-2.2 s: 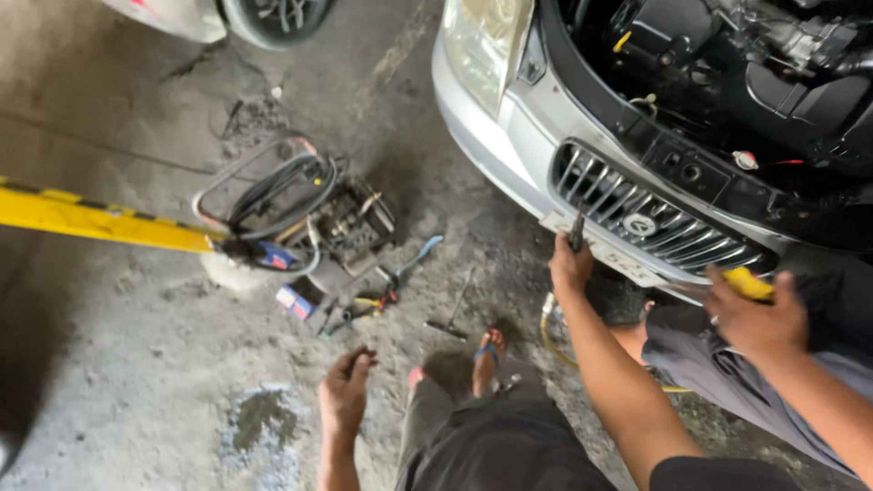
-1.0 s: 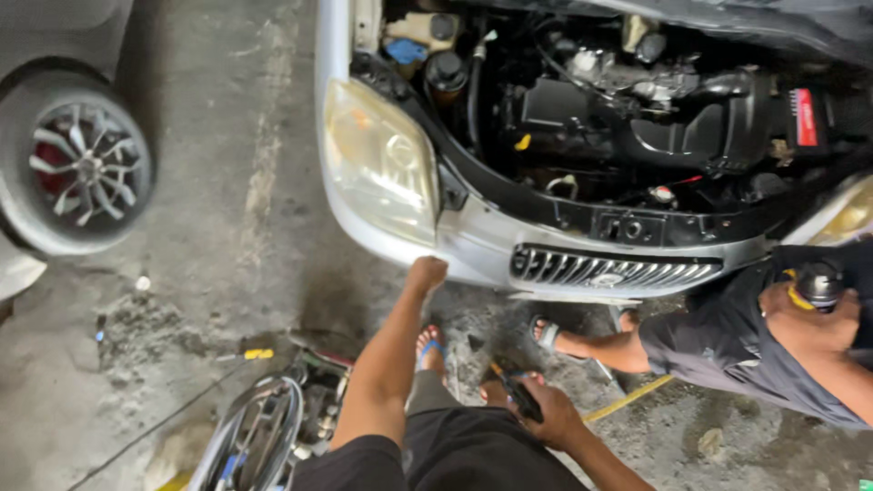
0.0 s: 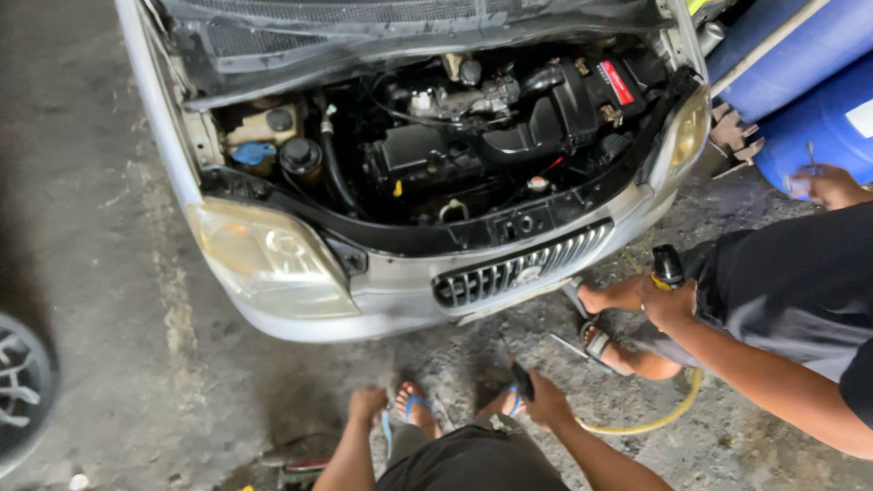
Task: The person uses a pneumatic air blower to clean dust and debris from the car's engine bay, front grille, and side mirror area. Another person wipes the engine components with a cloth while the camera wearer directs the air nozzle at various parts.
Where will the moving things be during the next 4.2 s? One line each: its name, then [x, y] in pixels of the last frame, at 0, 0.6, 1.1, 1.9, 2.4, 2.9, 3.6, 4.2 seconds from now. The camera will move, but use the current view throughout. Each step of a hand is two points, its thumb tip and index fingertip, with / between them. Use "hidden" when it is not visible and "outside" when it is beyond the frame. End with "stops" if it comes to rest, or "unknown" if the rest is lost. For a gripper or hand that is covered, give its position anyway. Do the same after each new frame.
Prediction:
black air blow gun with yellow hose: [522, 382] [565, 387] [589, 366] [625, 296] [675, 253] [633, 292] [600, 313] [529, 301]
left hand: [392, 395]/[389, 394] [402, 404]/[401, 413] [517, 340]/[517, 344] [494, 344]/[487, 347] [481, 350]/[475, 352] [477, 357]/[475, 366] [513, 323]/[512, 328] [425, 274]/[428, 274]
right hand: [519, 396]/[526, 376] [553, 396]/[558, 369] [587, 369]/[586, 366] [610, 304]/[616, 310] [656, 256]/[655, 266] [628, 297]/[631, 303] [592, 327]/[596, 332] [527, 314]/[530, 312]

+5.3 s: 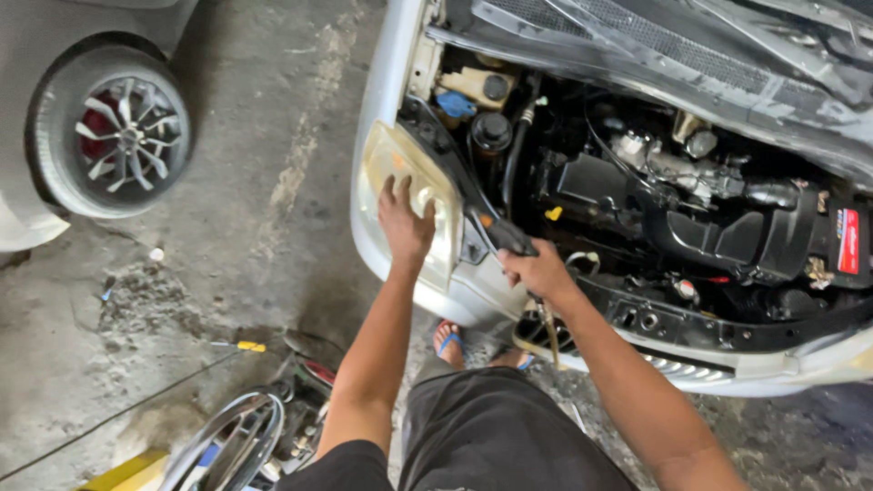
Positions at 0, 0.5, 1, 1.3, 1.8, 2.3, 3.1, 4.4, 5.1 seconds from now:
black air blow gun with yellow hose: [510, 237] [471, 188] [422, 141] [440, 96] [464, 91] [541, 76] [615, 85] [534, 161] [493, 176]
left hand: [434, 204]/[408, 179] [448, 204]/[396, 156] stops
right hand: [501, 252]/[506, 259] [460, 206]/[465, 215] [421, 165]/[427, 165] [430, 110]/[445, 115] [447, 105]/[458, 109] [525, 84]/[534, 96] [588, 104]/[587, 115] [526, 174]/[532, 186] [482, 196]/[492, 213]

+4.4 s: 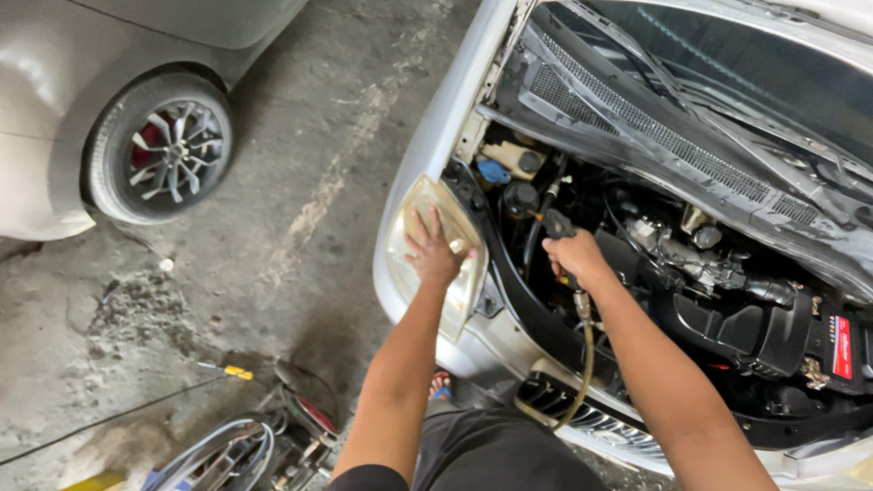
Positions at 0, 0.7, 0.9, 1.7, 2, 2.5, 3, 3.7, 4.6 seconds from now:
black air blow gun with yellow hose: [559, 228] [525, 236] [506, 241] [539, 291] [533, 321] [528, 331] [530, 349] [528, 392] [633, 330]
left hand: [476, 254]/[432, 206] [476, 254]/[432, 205] [476, 255]/[425, 209] [476, 254]/[422, 214] [478, 254]/[423, 214] [477, 254]/[423, 213] [474, 258]/[427, 220] [474, 334]/[433, 302] [497, 302]/[496, 263]
right hand: [550, 238]/[555, 250] [512, 252]/[520, 268] [501, 255]/[510, 269] [532, 307]/[538, 313] [535, 337]/[539, 335] [525, 348]/[529, 348] [526, 365]/[531, 367] [524, 410]/[525, 404] [613, 341]/[614, 351]

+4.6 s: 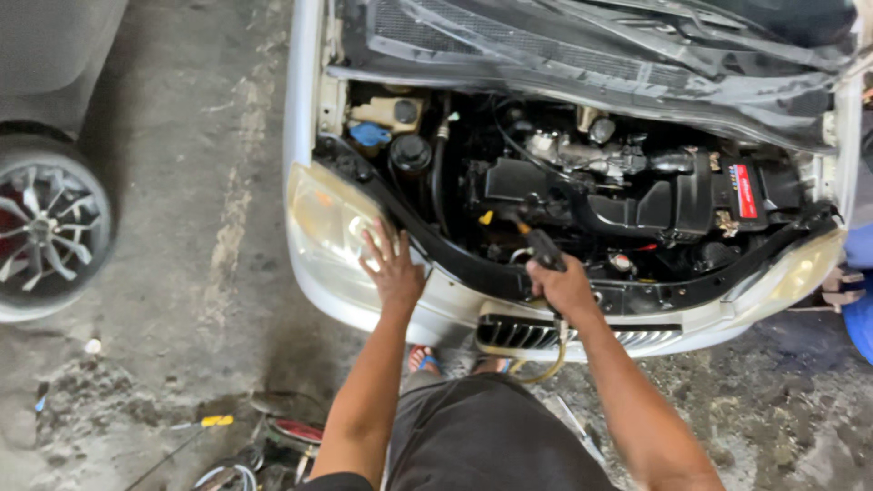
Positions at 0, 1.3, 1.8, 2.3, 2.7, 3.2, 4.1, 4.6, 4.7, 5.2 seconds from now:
black air blow gun with yellow hose: [546, 250] outside outside outside [748, 193] [700, 128] [676, 172] [510, 130] [464, 126] [352, 183]
left hand: [418, 268]/[403, 231] [423, 279]/[403, 246] [430, 274]/[407, 244] [551, 116]/[534, 70] outside outside [629, 229]/[636, 148] [529, 145]/[516, 144] [485, 139]/[474, 138] [374, 187]/[370, 188]
right hand: [531, 266]/[535, 276] outside outside outside [709, 204]/[702, 189] [669, 134]/[664, 137] [649, 176]/[645, 185] [601, 188]/[612, 168] [604, 187]/[612, 170] [530, 195]/[532, 176]

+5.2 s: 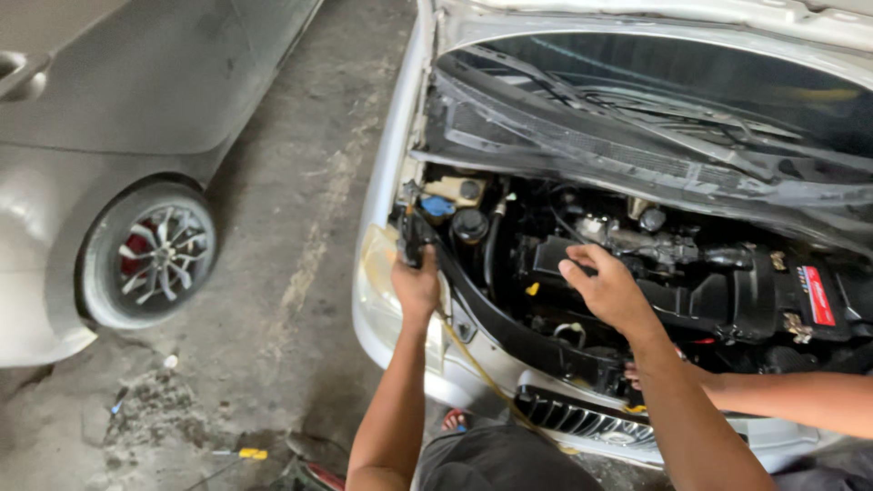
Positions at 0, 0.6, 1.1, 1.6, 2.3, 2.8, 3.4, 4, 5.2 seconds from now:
black air blow gun with yellow hose: [412, 241] [424, 238] [429, 197] [457, 197] [453, 198] [526, 198] [546, 208] [447, 215] [557, 240]
left hand: [430, 246]/[426, 247] [437, 242]/[431, 242] [441, 203]/[431, 204] [466, 200]/[456, 202] [464, 201]/[456, 208] [533, 211]/[523, 212] [553, 221]/[544, 222] [460, 214]/[451, 218] [565, 255]/[553, 250]
right hand: [565, 267]/[570, 252] [544, 282]/[547, 269] [570, 292]/[573, 282] [581, 295]/[581, 286] [598, 305]/[598, 296] [599, 302]/[599, 293] [615, 303]/[614, 295] [592, 303]/[592, 295] [588, 314]/[590, 305]

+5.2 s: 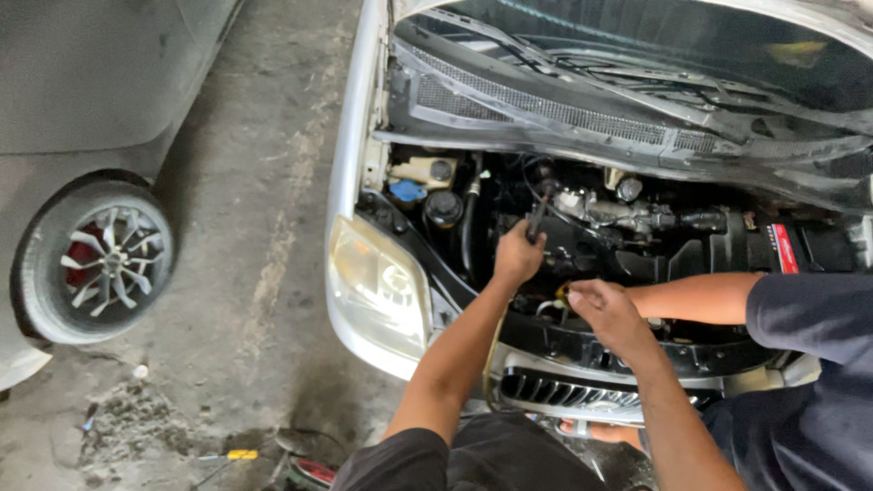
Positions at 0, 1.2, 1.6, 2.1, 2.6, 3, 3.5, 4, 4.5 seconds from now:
black air blow gun with yellow hose: [536, 220] [682, 255] [578, 296] [462, 255] hidden hidden hidden hidden hidden
left hand: [546, 235]/[533, 230] [565, 358]/[560, 355] [556, 374]/[558, 355] [475, 270]/[462, 267] unknown
right hand: [573, 296]/[573, 285] [673, 235]/[652, 257] [562, 301]/[559, 310] [560, 397]/[572, 385] outside outside outside outside outside

